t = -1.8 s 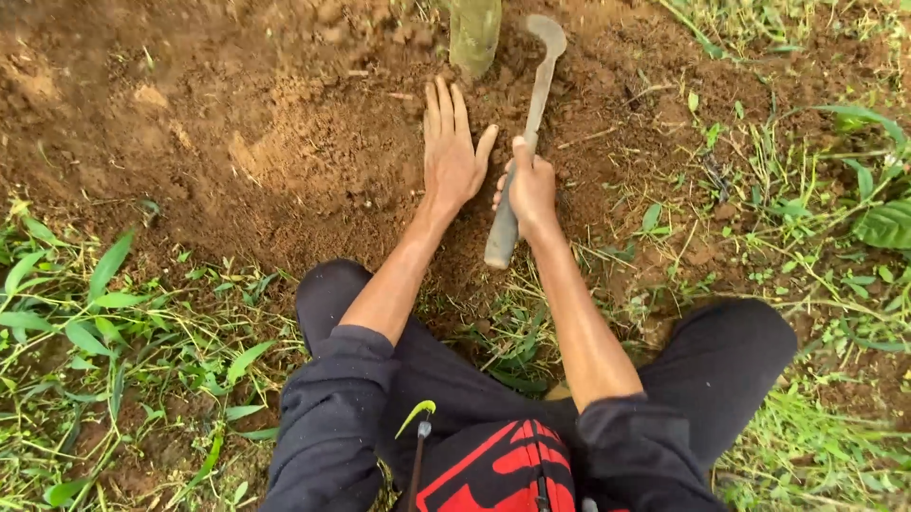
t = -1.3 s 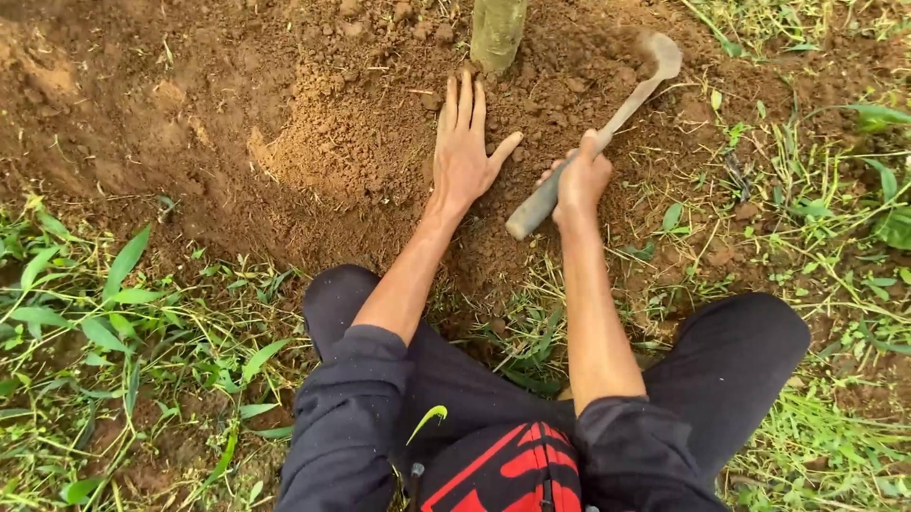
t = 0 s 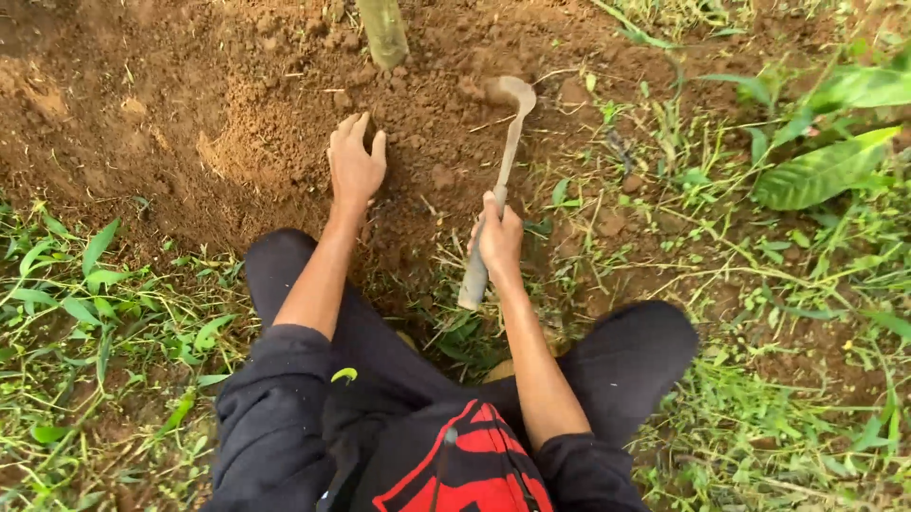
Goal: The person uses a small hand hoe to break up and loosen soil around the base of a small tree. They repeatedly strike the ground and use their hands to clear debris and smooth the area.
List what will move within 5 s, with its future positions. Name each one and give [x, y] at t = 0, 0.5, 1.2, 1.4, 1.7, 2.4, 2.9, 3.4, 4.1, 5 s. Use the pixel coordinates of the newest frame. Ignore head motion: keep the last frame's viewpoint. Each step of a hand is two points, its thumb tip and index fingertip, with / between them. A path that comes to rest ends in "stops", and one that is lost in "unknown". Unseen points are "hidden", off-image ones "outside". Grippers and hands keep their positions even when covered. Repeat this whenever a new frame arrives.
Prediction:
curved metal hand hoe with grey handle: [503, 179] [493, 185] [477, 180] [473, 176] [476, 180] [459, 168] [449, 151] [451, 142] [403, 154] [285, 25]
small green leaf: hidden hidden hidden [394, 12] [386, 18] [351, 142] [346, 247] stops
left hand: [381, 134]/[366, 116] [377, 116]/[375, 131] [369, 25]/[371, 35] [372, 22]/[370, 33] [366, 22]/[365, 33] [286, 121]/[306, 119] [290, 2]/outside [352, 47]/[335, 19] [188, 4]/[216, 24] [293, 63]/[277, 35]
right hand: [488, 199]/[475, 220] [480, 204]/[475, 224] [464, 197]/[456, 215] [461, 193]/[453, 210] [464, 197]/[455, 211] [444, 180]/[438, 197] [433, 163]/[424, 177] [434, 159]/[427, 173] [386, 175]/[383, 189] [276, 49]/[283, 73]

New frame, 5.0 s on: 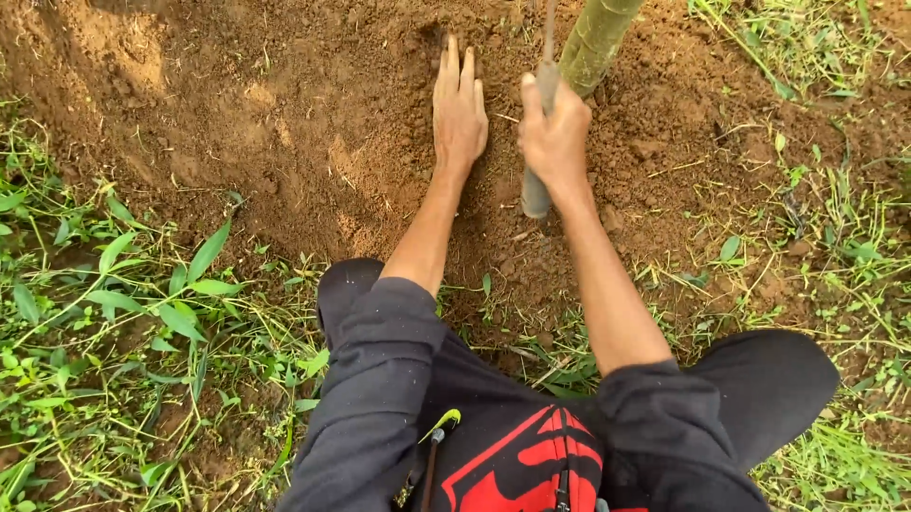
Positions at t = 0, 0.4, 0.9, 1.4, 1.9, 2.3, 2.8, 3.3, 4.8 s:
curved metal hand hoe with grey handle: [548, 60] [563, 135] [531, 126] [534, 146] [522, 174] [522, 186] [516, 179] [555, 180] [553, 45]
left hand: [477, 82]/[465, 49] [460, 59]/[436, 33] [441, 63]/[400, 40] [432, 74]/[416, 48] [424, 81]/[420, 51] [423, 90]/[414, 60] [420, 90]/[414, 59] [473, 75]/[445, 43] [484, 79]/[460, 44]
right hand: [528, 84]/[520, 109] [559, 161]/[557, 188] [528, 149]/[523, 174] [530, 152]/[521, 168] [514, 193]/[516, 220] [515, 202]/[516, 227] [510, 199]/[509, 221] [545, 195]/[539, 219] [545, 66]/[532, 99]

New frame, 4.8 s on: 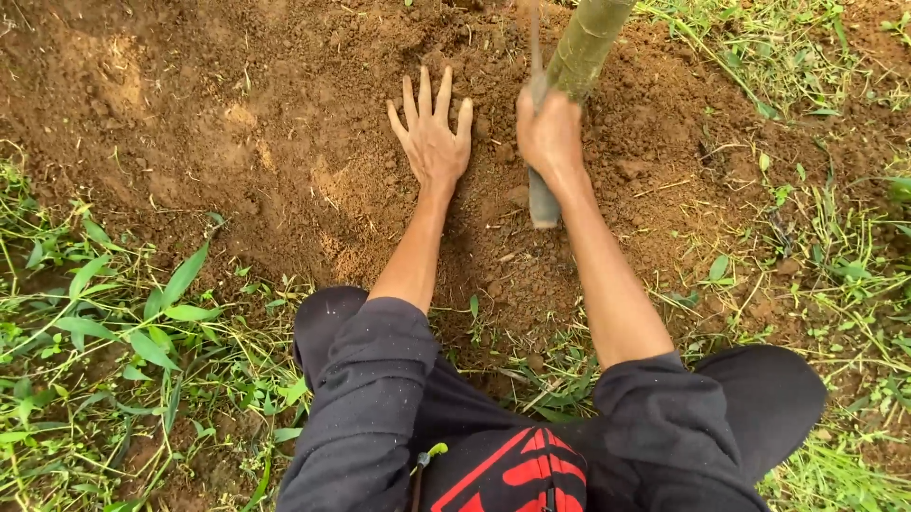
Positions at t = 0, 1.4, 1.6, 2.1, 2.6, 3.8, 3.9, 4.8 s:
curved metal hand hoe with grey handle: [537, 68] [532, 161] [539, 145] [496, 66] [543, 122] [537, 125] [541, 140] [701, 164]
left hand: [470, 102]/[444, 67] [459, 102]/[425, 71] [454, 101]/[417, 73] [458, 102]/[421, 73] [460, 101]/[411, 68] [476, 102]/[454, 72] [472, 94]/[455, 72] [500, 93]/[471, 61]
right hand: [529, 88]/[518, 121] [526, 183]/[526, 206] [526, 169]/[523, 188] [490, 86]/[487, 114] [540, 149]/[548, 176] [531, 153]/[535, 172] [539, 169]/[533, 189] [682, 171]/[667, 197]

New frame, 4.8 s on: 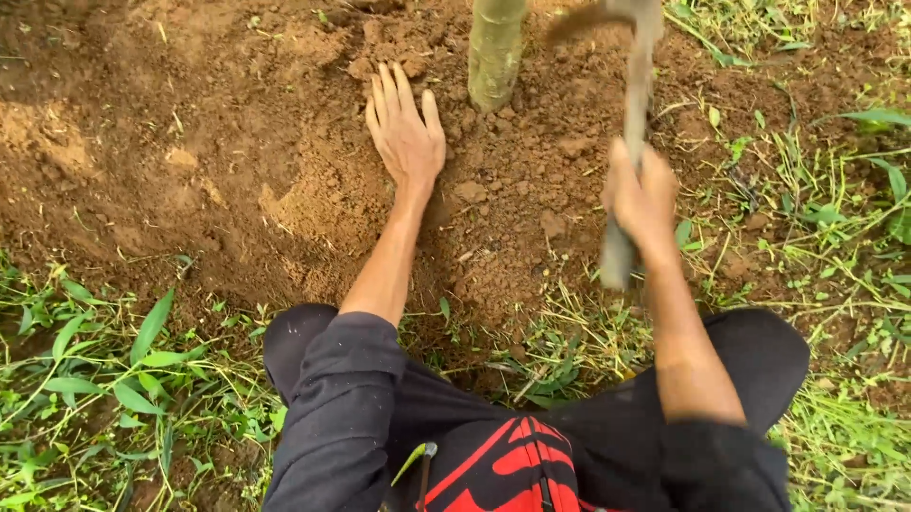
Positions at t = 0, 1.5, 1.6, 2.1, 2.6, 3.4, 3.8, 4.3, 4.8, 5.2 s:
curved metal hand hoe with grey handle: [633, 135] [523, 149] [522, 151] [565, 180] [357, 113] [523, 204] [588, 145] [544, 201] [541, 205] [527, 209]
left hand: [426, 92]/[392, 64] [457, 26]/[454, 76] [451, 42]/[467, 54] [453, 67]/[441, 44] [186, 91]/[234, 57] [388, 82]/[378, 66] [422, 86]/[395, 61] [481, 86]/[456, 54] [420, 99]/[385, 77] [471, 106]/[439, 66]
right hand: [615, 146]/[606, 174] [516, 163]/[513, 173] [515, 171]/[512, 176] [534, 198]/[526, 201] [355, 134]/[373, 138] [509, 223]/[509, 218] [575, 145]/[557, 154] [531, 207]/[512, 231] [531, 214]/[502, 227] [511, 218]/[498, 234]

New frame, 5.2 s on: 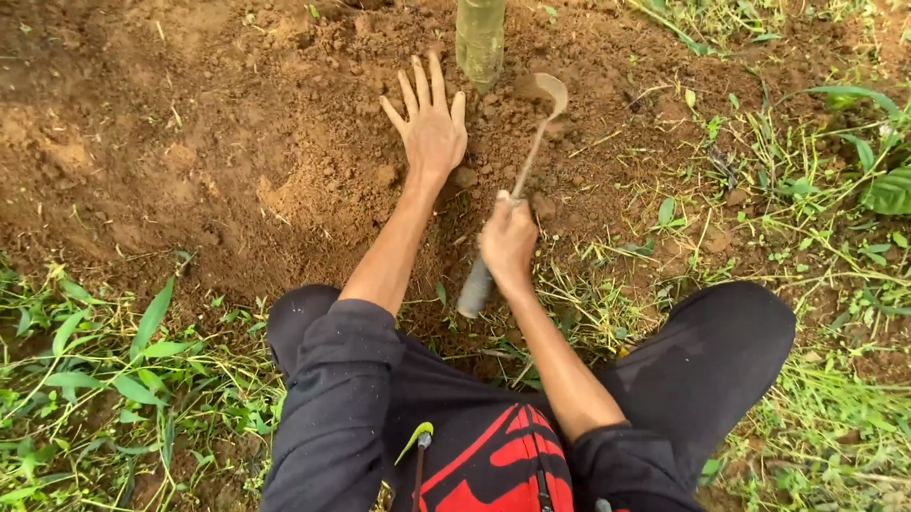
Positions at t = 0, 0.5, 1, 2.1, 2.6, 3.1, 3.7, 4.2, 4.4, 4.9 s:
curved metal hand hoe with grey handle: [518, 188] [533, 96] [517, 130] [554, 196] [627, 203] [600, 182] [549, 294] [520, 207] [530, 230] [526, 231]
left hand: [462, 92]/[430, 55] [439, 72]/[421, 42] [445, 7]/outside [443, 107]/[418, 76] [484, 152]/[458, 124] [489, 246]/[472, 230] [466, 287]/[458, 283] [467, 241]/[442, 237] [474, 248]/[450, 236] [468, 256]/[443, 237]
right hand: [504, 198]/[491, 213] [527, 91]/[514, 111] [506, 134]/[498, 163] [537, 210]/[514, 227] [617, 212]/[598, 236] [595, 192]/[584, 221] [549, 298]/[556, 331] [520, 210]/[515, 245] [528, 234]/[529, 281] [525, 237]/[530, 261]

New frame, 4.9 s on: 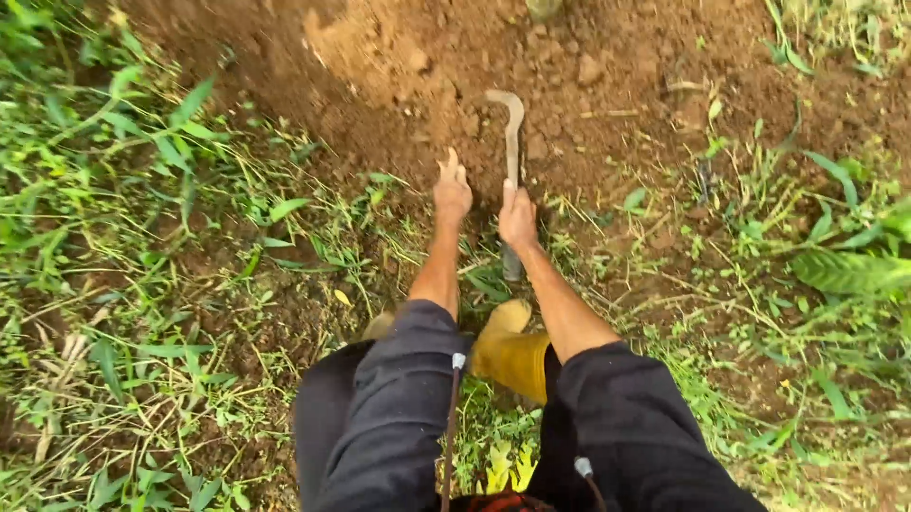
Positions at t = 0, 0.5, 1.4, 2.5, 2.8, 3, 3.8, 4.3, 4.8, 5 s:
curved metal hand hoe with grey handle: [512, 176] [522, 195] [546, 280] [514, 268] [513, 282] [548, 249] [543, 250] [507, 300] [498, 260] [503, 278]
left hand: [464, 172]/[452, 147] [471, 188]/[474, 205] [496, 259]/[495, 262] [462, 255]/[468, 252] [444, 253]/[445, 250] [465, 267]/[467, 264] [476, 277]/[478, 273] [458, 273]/[465, 273] [453, 276]/[458, 274] [459, 282]/[462, 282]
right hand: [507, 182]/[506, 201] [517, 202]/[512, 214] [532, 282]/[531, 289] [505, 285]/[508, 292] [508, 291]/[508, 304] [538, 253]/[525, 261] [531, 258]/[521, 263] [503, 311]/[502, 323] [489, 275]/[495, 285] [490, 294]/[497, 302]

